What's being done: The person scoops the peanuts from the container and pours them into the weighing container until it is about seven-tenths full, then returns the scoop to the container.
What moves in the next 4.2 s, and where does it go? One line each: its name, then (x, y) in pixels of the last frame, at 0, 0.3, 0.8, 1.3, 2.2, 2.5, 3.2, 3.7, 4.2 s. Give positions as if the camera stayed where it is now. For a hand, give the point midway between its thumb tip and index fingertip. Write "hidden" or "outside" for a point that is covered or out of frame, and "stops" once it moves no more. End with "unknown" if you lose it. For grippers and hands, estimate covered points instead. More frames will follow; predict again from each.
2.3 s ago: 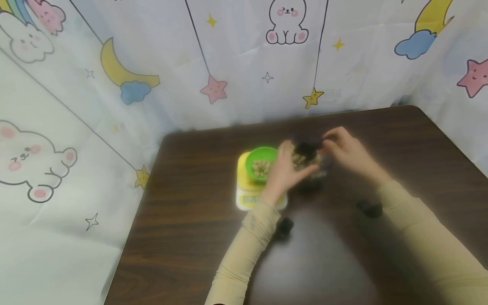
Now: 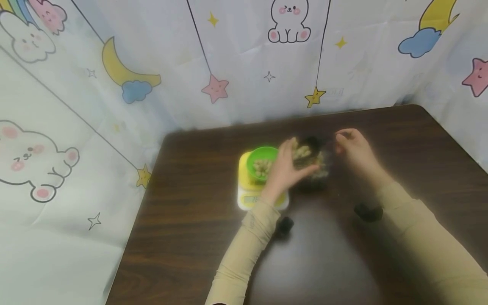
black plastic scoop: (316, 145) (318, 146) (321, 148) (319, 145) (323, 145) (323, 140) (307, 134) (296, 137) (294, 140)
scoopful of peanuts: (302, 152) (303, 154) (306, 155) (304, 151) (306, 149) (306, 145) (289, 139) (282, 143) (281, 147)
right hand: (339, 134) (342, 136) (346, 138) (343, 138) (348, 138) (349, 134) (332, 126) (320, 127) (317, 130)

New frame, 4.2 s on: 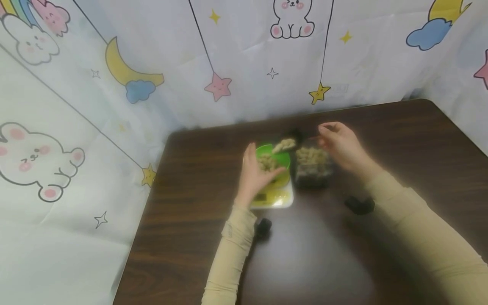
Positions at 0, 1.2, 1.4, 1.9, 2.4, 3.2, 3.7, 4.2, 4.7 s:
black plastic scoop: (298, 138) (294, 142) (295, 141) (301, 137) (321, 133) (329, 134) (327, 140) (326, 143) (323, 147)
left hand: (270, 154) (270, 157) (270, 157) (277, 151) (297, 146) (312, 147) stops
right hand: (322, 128) (315, 126) (316, 126) (330, 119) (354, 116) (344, 114) (330, 124) (337, 125) (335, 132)

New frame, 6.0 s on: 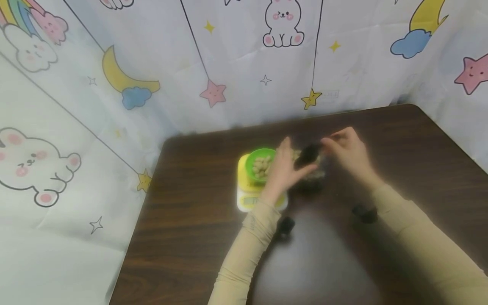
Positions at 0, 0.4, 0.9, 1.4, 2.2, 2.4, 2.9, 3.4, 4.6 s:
right hand: (329, 138) (329, 137) (331, 137) (330, 137) (328, 140) (331, 141) (336, 136) (331, 141) (339, 135)

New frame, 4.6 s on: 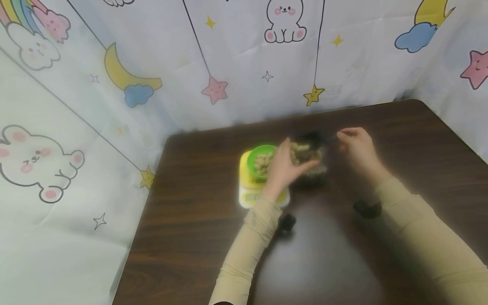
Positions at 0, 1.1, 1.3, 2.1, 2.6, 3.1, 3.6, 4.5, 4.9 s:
black plastic scoop: (316, 140) (318, 141) (318, 141) (320, 140) (319, 140) (320, 141) (319, 136) (296, 136) (292, 137)
scoopful of peanuts: (300, 147) (300, 146) (299, 146) (300, 144) (299, 144) (300, 145) (299, 139) (279, 144) (279, 147)
right hand: (342, 131) (345, 135) (346, 136) (350, 139) (349, 139) (349, 139) (348, 135) (319, 127) (314, 125)

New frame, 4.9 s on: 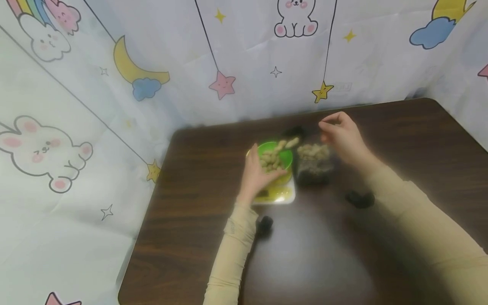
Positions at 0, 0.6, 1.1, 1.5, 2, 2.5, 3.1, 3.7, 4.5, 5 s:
black plastic scoop: (300, 134) (300, 131) (304, 123) (316, 116) (327, 123) (324, 137) (326, 139) stops
right hand: (324, 122) (319, 117) (329, 107) (341, 98) (341, 103) (326, 120) (332, 124) (329, 130) (344, 129) (344, 132)

